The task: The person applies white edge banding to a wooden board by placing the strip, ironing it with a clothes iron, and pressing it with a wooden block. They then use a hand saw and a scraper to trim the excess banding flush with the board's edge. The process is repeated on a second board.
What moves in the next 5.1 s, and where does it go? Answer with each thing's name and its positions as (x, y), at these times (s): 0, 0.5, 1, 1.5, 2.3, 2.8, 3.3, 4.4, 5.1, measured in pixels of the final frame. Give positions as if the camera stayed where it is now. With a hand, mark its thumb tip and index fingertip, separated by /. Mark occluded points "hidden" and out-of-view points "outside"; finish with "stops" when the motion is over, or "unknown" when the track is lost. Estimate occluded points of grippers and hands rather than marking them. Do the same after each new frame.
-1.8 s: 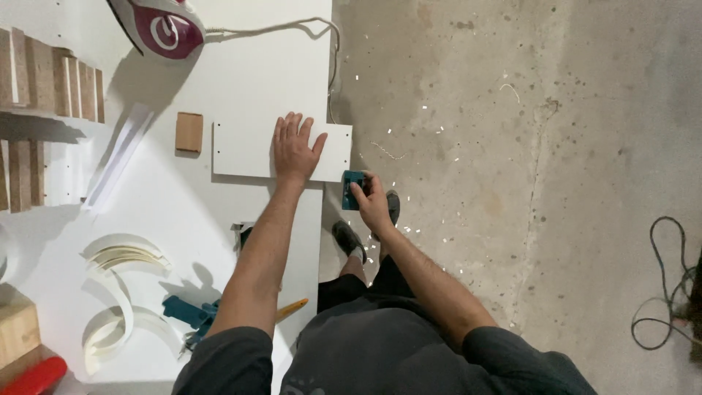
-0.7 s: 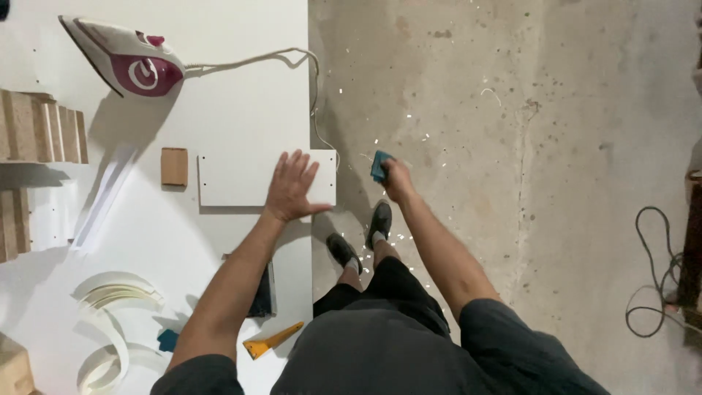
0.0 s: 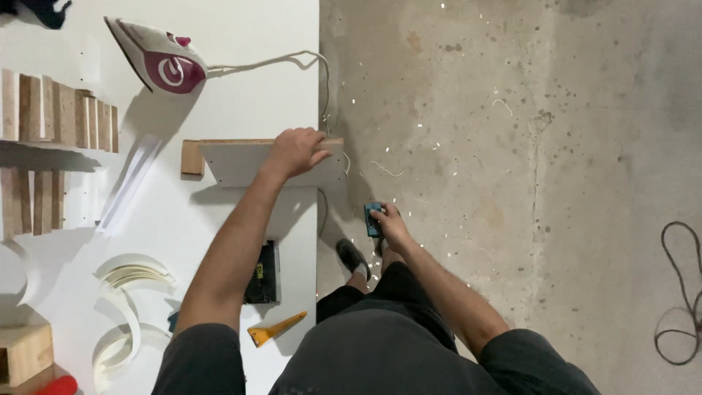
small teal edge trimmer: (373, 219) (352, 208) (345, 198) (371, 96) (281, 232) (282, 243) stops
black hand sanding block: (262, 272) (262, 272) (262, 272) (262, 272) (262, 272) (221, 310) (349, 229) (342, 148) (337, 148)
left hand: (328, 153)/(323, 139) (330, 155)/(316, 144) (330, 154)/(315, 145) (329, 152)/(315, 141) (282, 159)/(275, 148) (268, 169)/(263, 159) (314, 147)/(303, 134) (315, 142)/(310, 130) (311, 139)/(310, 128)
right hand: (370, 210)/(373, 205) (351, 201)/(355, 186) (344, 190)/(351, 176) (375, 85)/(378, 84) (284, 240)/(282, 224) (228, 306)/(216, 302) (353, 224)/(362, 213) (344, 144)/(352, 149) (336, 141)/(349, 145)

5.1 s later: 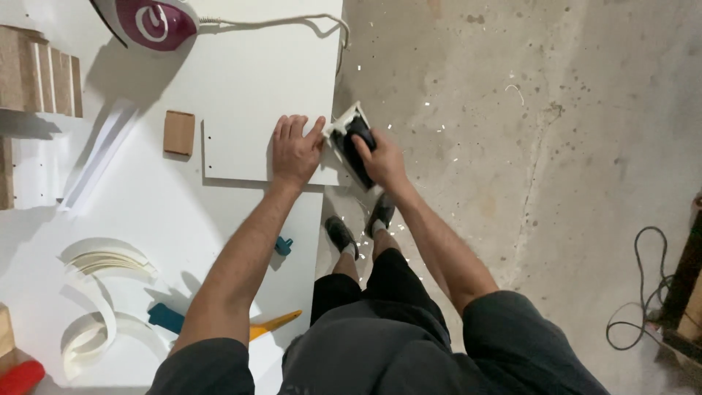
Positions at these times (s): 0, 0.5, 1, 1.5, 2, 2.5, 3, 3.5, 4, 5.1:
black hand sanding block: (355, 149) (351, 177) (342, 239) (293, 276) stops
yellow scraper: (272, 324) (272, 324) (272, 324) (295, 294) (319, 262) (344, 210) (347, 190) (351, 164) (382, 154) (322, 224)
left hand: (324, 133)/(324, 118) (325, 132)/(324, 119) (322, 132)/(322, 121) (320, 134)/(321, 122) (323, 135)/(322, 123) (323, 135)/(323, 123) (324, 135)/(323, 123) (324, 136)/(324, 124) (324, 135)/(322, 120) (310, 152)/(301, 127)
right hand: (354, 138)/(366, 142) (347, 170)/(359, 173) (335, 248)/(352, 244) (262, 339)/(251, 325) (324, 277)/(320, 266) (344, 210)/(339, 209) (347, 186)/(343, 188) (350, 158)/(346, 161) (384, 157)/(379, 156) (327, 241)/(324, 224)

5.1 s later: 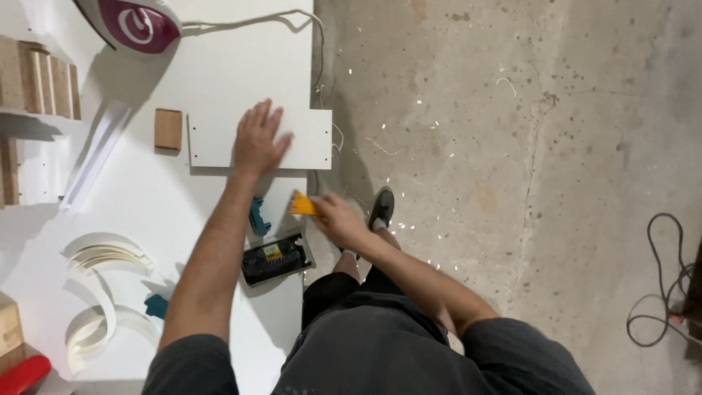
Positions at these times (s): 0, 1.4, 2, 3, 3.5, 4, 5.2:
black hand sanding block: (275, 259) (281, 251) (347, 182) (339, 166) (338, 127) (339, 176) (287, 259)
yellow scraper: (310, 207) (287, 209) stops
left hand: (292, 133)/(281, 109) (321, 106)/(306, 99) (312, 109)/(291, 107) (310, 104)/(291, 108) (308, 103)/(291, 108) stops
right hand: (313, 219)/(309, 202) (265, 274)/(263, 258) (353, 172)/(356, 173) (339, 154)/(351, 160) (337, 110)/(345, 117) (335, 163)/(346, 170) (294, 219)/(300, 210)

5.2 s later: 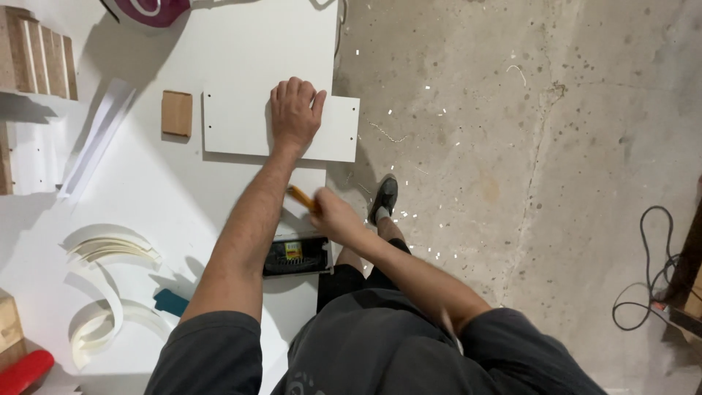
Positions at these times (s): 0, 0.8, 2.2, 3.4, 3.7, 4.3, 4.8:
black hand sanding block: (296, 256) (296, 256) (296, 256) (373, 178) (361, 163) (360, 112) (354, 162)
yellow scraper: (303, 199) (354, 166) (364, 204) (288, 198) stops
left hand: (326, 93)/(310, 101) (328, 95)/(311, 102) (396, 108)/(392, 74) (319, 95)/(299, 96) stops
right hand: (310, 215)/(316, 205) (352, 159)/(345, 163) (352, 214)/(361, 197) (375, 173)/(381, 168) (368, 153)/(369, 155) (363, 101)/(369, 107) (349, 158)/(362, 160)

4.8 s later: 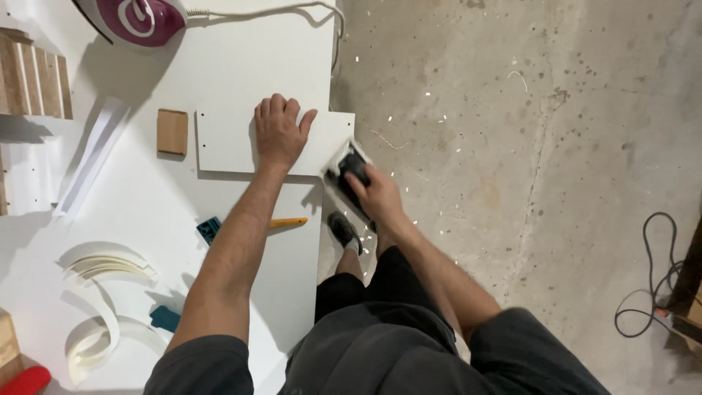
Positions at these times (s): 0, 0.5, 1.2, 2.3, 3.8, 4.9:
black hand sanding block: (352, 181) (347, 144) (293, 261) (293, 261) (370, 193) (358, 144)
left hand: (317, 112)/(293, 119) (315, 112)/(294, 118) (313, 111)/(294, 119) (314, 118)/(299, 115) (338, 133)/(324, 111) (330, 121)/(326, 109)
right hand: (347, 178)/(360, 180) (342, 142)/(355, 144) (317, 210)/(320, 204) (354, 163)/(353, 163) (379, 186)/(379, 186) (360, 135)/(370, 141)

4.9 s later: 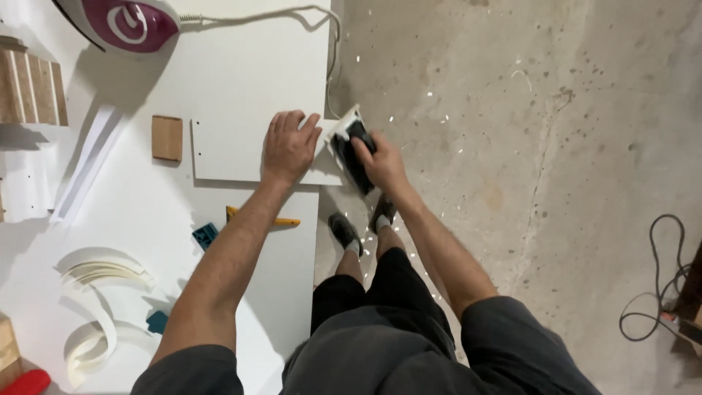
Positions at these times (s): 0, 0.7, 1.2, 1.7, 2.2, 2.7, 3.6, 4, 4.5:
black hand sanding block: (352, 150) (345, 143) (339, 193) (291, 263) (291, 263) (291, 263) (286, 263) (348, 227) (353, 149)
left hand: (322, 128)/(318, 115) (298, 121)/(302, 109) (294, 125)/(298, 112) (295, 125)/(298, 115) stops
right hand: (354, 141)/(365, 147) (342, 134)/(354, 138) (332, 200)/(344, 196) (314, 218)/(315, 209) (340, 160)/(352, 163) (348, 122)/(351, 130) (282, 291)/(278, 255) (356, 222)/(361, 207) (360, 134)/(361, 147)

